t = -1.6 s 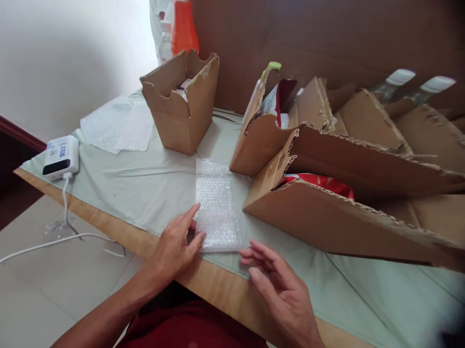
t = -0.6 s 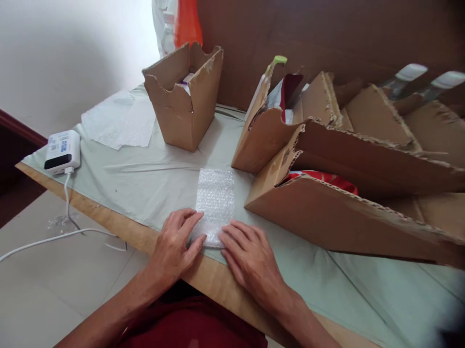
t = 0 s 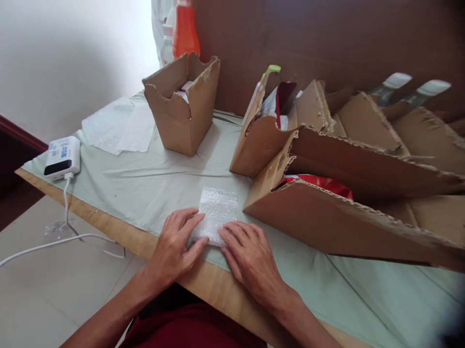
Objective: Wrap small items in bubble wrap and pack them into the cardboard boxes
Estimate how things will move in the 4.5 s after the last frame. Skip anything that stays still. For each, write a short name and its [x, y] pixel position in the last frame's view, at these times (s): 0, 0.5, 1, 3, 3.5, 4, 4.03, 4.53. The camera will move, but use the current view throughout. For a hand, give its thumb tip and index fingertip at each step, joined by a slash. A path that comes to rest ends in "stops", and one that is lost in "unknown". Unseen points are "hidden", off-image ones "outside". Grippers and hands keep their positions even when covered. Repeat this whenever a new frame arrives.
bubble wrap sheet: [217, 216] [211, 225] [244, 266] [399, 220] [399, 220] [399, 220] [399, 220] [390, 254]
cardboard box with red snack bags: [356, 206] [356, 206] [356, 206] [356, 206] [356, 206] [356, 206] [356, 206] [307, 230]
left hand: [201, 233]/[206, 217] [197, 228]/[198, 212] [235, 269]/[242, 258] [263, 270]/[282, 261] [251, 265]/[266, 258] [255, 222]/[256, 191] [260, 221]/[259, 187] [237, 240]/[234, 222]
right hand: [227, 245]/[217, 235] [227, 239]/[219, 226] [254, 296]/[255, 251] unknown

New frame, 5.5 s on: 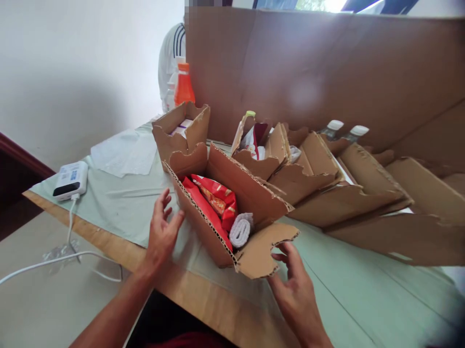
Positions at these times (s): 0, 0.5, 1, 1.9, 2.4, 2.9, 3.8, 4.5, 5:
bubble wrap sheet: [241, 230] [212, 224] [200, 200] hidden hidden hidden hidden hidden hidden
cardboard box with red snack bags: [222, 211] [214, 196] [202, 177] [216, 151] [212, 147] stops
cardboard box with white and purple packs: [182, 130] [182, 130] [182, 130] [182, 130] [182, 130] [174, 139] [192, 224] [276, 203] [278, 199]
right hand: [264, 258]/[269, 239] [229, 245]/[224, 246] [208, 226]/[213, 228] [215, 200]/[210, 196] [199, 193]/[194, 181] [172, 145]/[168, 151] [234, 264]/[248, 226] unknown

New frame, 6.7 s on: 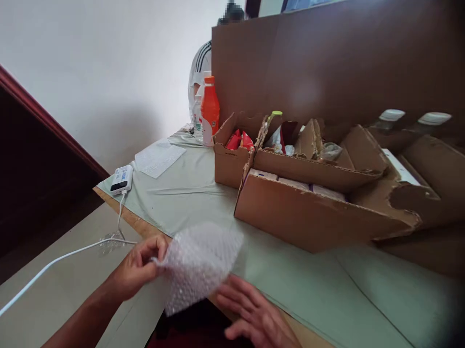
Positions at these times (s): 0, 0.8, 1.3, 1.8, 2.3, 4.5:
bubble wrap sheet: [200, 263] [269, 272] [269, 272] [265, 272] [259, 270] [295, 189]
left hand: [165, 265]/[154, 263] [233, 235]/[237, 224] [236, 247]/[239, 248] [230, 238]/[232, 237] [215, 239]/[214, 237] [263, 167]/[263, 173]

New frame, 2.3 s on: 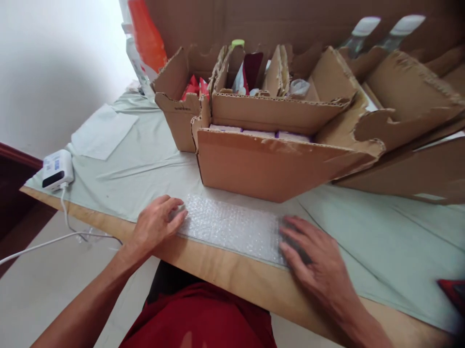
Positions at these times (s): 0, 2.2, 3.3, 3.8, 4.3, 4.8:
cardboard box with white and purple packs: [276, 150] [276, 150] [266, 146] [217, 151] [181, 181] [112, 154]
bubble wrap sheet: [231, 228] [259, 137] [267, 130] [215, 141] [181, 172] [95, 147]
left hand: [185, 211]/[185, 209] [215, 113]/[218, 123] [227, 161]/[214, 143] [187, 191]/[169, 174] [155, 218]/[134, 195] [115, 189]/[63, 175]

